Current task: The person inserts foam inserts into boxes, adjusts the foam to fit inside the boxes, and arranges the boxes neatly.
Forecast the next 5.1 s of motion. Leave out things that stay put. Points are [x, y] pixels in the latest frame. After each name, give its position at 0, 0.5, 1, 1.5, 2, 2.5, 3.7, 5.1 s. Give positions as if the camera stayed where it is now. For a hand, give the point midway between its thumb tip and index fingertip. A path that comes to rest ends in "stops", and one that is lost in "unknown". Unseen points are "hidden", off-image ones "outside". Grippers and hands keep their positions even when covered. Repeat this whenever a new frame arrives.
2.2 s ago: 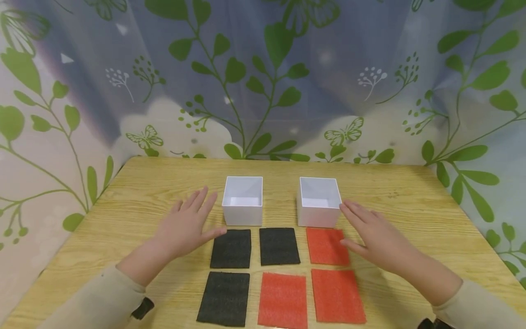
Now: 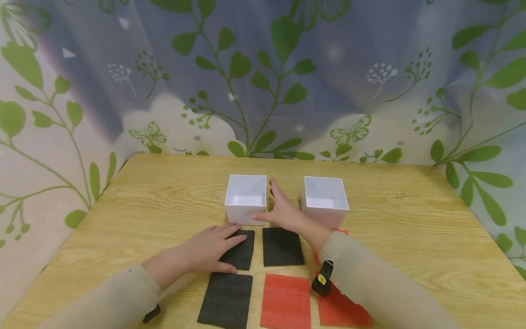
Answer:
black foam square: [236, 250] [237, 251] [236, 252] [238, 250] [240, 248] [241, 242] [243, 199] [251, 189]
left hand: [244, 249] [245, 250] [245, 250] [247, 249] [248, 247] [249, 243] [250, 202] [258, 189]

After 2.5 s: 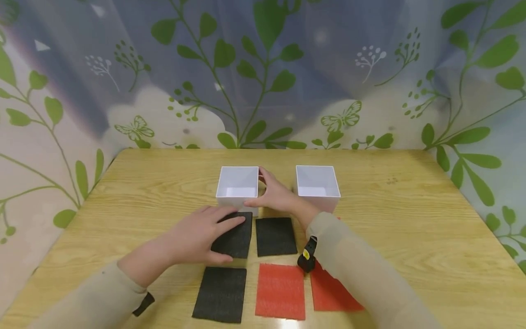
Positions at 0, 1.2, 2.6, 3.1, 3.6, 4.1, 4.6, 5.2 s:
black foam square: [232, 235] [233, 192] [240, 182] [241, 182] [241, 181] [240, 181] [240, 183] [246, 182]
left hand: [241, 236] [241, 195] [249, 182] [249, 182] [249, 182] [247, 181] [248, 181] [261, 179]

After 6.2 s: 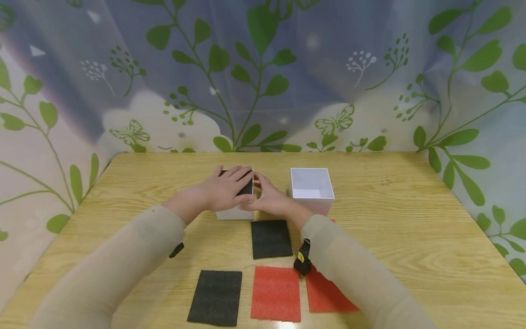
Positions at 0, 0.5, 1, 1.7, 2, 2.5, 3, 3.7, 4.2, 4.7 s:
left hand: [255, 184] [247, 199] [249, 203] [244, 199] [238, 194] [231, 183] [234, 180] [253, 190] unknown

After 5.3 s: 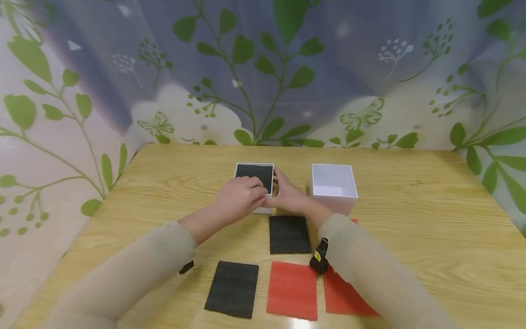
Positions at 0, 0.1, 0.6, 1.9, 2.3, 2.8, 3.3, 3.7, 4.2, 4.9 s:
black foam square: [255, 176] [255, 176] [256, 178] [255, 179] [255, 179] [263, 181] [266, 183] [262, 178] [261, 178] [261, 183]
left hand: [267, 195] [268, 196] [258, 195] [251, 187] [255, 185] [272, 185] [277, 185] [273, 195] [272, 197] [268, 170]

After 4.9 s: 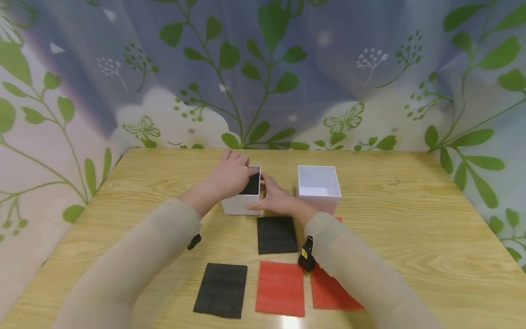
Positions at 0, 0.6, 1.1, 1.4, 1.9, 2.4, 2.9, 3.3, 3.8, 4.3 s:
left hand: [255, 172] [255, 170] [255, 189] [246, 177] [229, 172] [232, 172] [229, 185] [226, 217] [238, 265] [237, 287]

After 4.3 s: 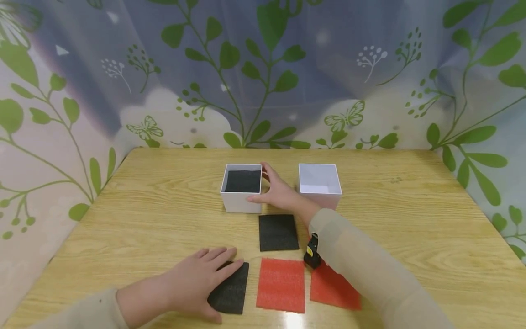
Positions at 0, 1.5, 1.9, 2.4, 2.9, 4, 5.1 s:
black foam square: [224, 288] [227, 260] [226, 231] [229, 204] [236, 187] [245, 178] [244, 179]
left hand: [238, 284] [240, 258] [238, 232] [240, 206] [245, 190] [254, 179] [251, 176]

